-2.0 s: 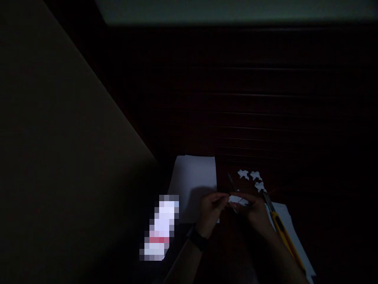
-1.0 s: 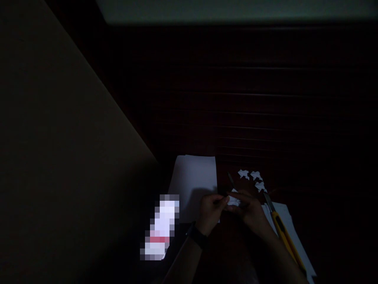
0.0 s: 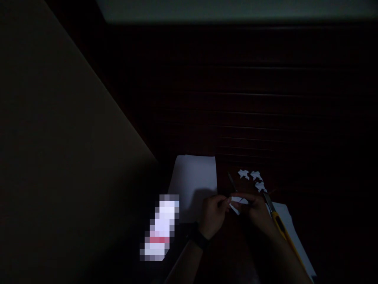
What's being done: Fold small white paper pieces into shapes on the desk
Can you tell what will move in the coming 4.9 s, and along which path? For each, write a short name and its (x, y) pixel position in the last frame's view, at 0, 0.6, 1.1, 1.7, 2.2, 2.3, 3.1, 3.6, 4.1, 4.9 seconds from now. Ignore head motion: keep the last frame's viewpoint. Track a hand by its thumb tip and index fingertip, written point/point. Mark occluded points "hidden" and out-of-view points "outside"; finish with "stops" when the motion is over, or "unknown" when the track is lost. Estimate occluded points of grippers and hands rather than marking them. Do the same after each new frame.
small white folded paper piece: (238, 203) (239, 203) (238, 202) (238, 205) (238, 208) (238, 208) (234, 207) (228, 205) (226, 207) (222, 203)
left hand: (230, 198)/(232, 207) (231, 199)/(232, 207) (233, 201)/(233, 208) (234, 203)/(234, 210) (231, 204)/(231, 211) (231, 204)/(231, 212) (228, 201)/(227, 209) (225, 202)/(226, 209) (222, 202)/(222, 206) (216, 200)/(219, 194)
right hand: (235, 202)/(232, 193) (235, 202)/(232, 194) (233, 209)/(233, 186) (234, 211)/(231, 193) (234, 213)/(231, 195) (235, 212)/(231, 194) (233, 203)/(232, 192) (232, 200)/(230, 191) (230, 203)/(228, 195) (226, 207)/(224, 197)

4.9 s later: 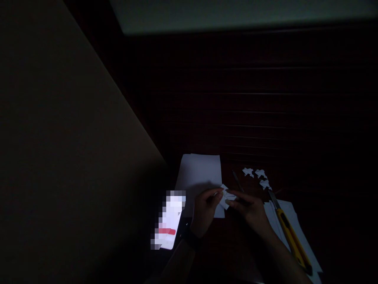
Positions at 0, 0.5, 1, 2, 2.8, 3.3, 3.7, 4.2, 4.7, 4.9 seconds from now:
left hand: (222, 194)/(224, 189) (226, 199)/(225, 194) (224, 196)/(223, 186) (223, 193)/(225, 195) (225, 195)/(224, 190) (225, 195)/(224, 191) (227, 197)/(226, 191) (226, 197)/(224, 190) (229, 200)/(232, 197) (232, 203)/(230, 201)
right hand: (231, 202)/(229, 192) (233, 203)/(231, 192) (233, 201)/(230, 193) (234, 198)/(231, 194) (237, 204)/(231, 197) (237, 204)/(231, 200) (236, 205)/(231, 199) (233, 203)/(230, 201) (235, 196)/(232, 196) (234, 198)/(232, 199)

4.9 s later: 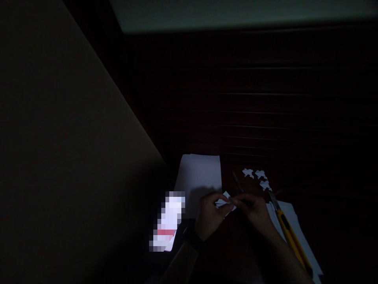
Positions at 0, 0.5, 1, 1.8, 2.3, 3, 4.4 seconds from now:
left hand: (233, 204)/(230, 202) (232, 202)/(231, 204) (232, 202)/(230, 201) (230, 202)/(225, 191) (232, 205)/(229, 193) (230, 203)/(232, 202) (227, 197)/(224, 192)
right hand: (235, 200)/(232, 200) (235, 200)/(234, 201) (234, 199)/(235, 201) (234, 200)/(235, 194) (234, 199)/(239, 194) (234, 202)/(237, 194) (233, 203)/(235, 194)

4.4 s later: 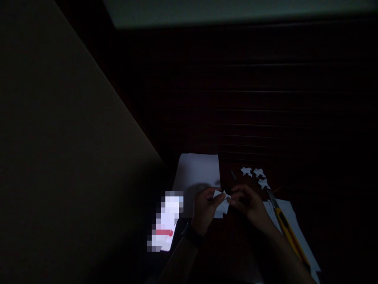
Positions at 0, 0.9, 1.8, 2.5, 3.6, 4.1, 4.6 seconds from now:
small white folded paper piece: (223, 201) (225, 198) (223, 199) (220, 193) stops
left hand: (225, 195)/(223, 191) (227, 198)/(223, 184) (227, 201)/(221, 183) (225, 198)/(222, 188) (224, 198)/(225, 197) stops
right hand: (232, 201)/(233, 192) (232, 200)/(231, 194) (232, 200)/(230, 197) (231, 197)/(228, 196) (232, 205)/(227, 203) (231, 206)/(225, 200) (229, 201)/(227, 195)

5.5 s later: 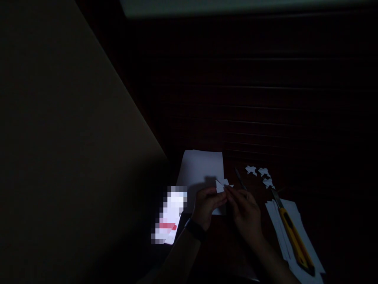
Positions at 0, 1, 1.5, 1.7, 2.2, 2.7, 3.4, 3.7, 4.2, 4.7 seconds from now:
small white folded paper piece: (224, 187) (223, 192) (224, 194) (223, 193) (223, 194) (222, 193) (225, 193) (226, 194) (231, 199) (231, 201)
left hand: (226, 193)/(227, 189) (225, 190)/(223, 184) (229, 197)/(223, 180) (229, 197)/(223, 181) (229, 197)/(223, 182) (228, 199)/(223, 183) (227, 194)/(224, 187) (230, 196)/(227, 192) (234, 201)/(234, 199) (234, 204)/(235, 202)
right hand: (233, 199)/(229, 187) (234, 197)/(233, 188) (236, 196)/(235, 187) (236, 196)/(235, 189) (233, 199)/(231, 191) (234, 198)/(231, 192) (238, 196)/(236, 186) (236, 198)/(234, 190) (240, 201)/(241, 196) (243, 204)/(242, 200)

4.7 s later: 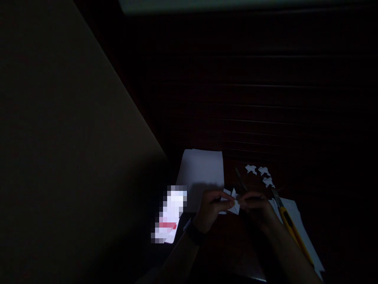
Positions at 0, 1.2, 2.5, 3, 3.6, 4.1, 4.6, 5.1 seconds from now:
left hand: (235, 203)/(235, 201) (232, 195)/(232, 187) (230, 193)/(227, 184) (228, 190)/(227, 192) (231, 193)/(231, 191) (238, 197)/(237, 193) (240, 193)/(238, 189) (239, 191)/(236, 187)
right hand: (243, 203)/(243, 199) (240, 202)/(237, 201) (235, 194)/(235, 197) (233, 196)/(234, 202) (231, 203)/(231, 195) (232, 206)/(235, 194) (235, 203)/(237, 192) (240, 199)/(240, 188)

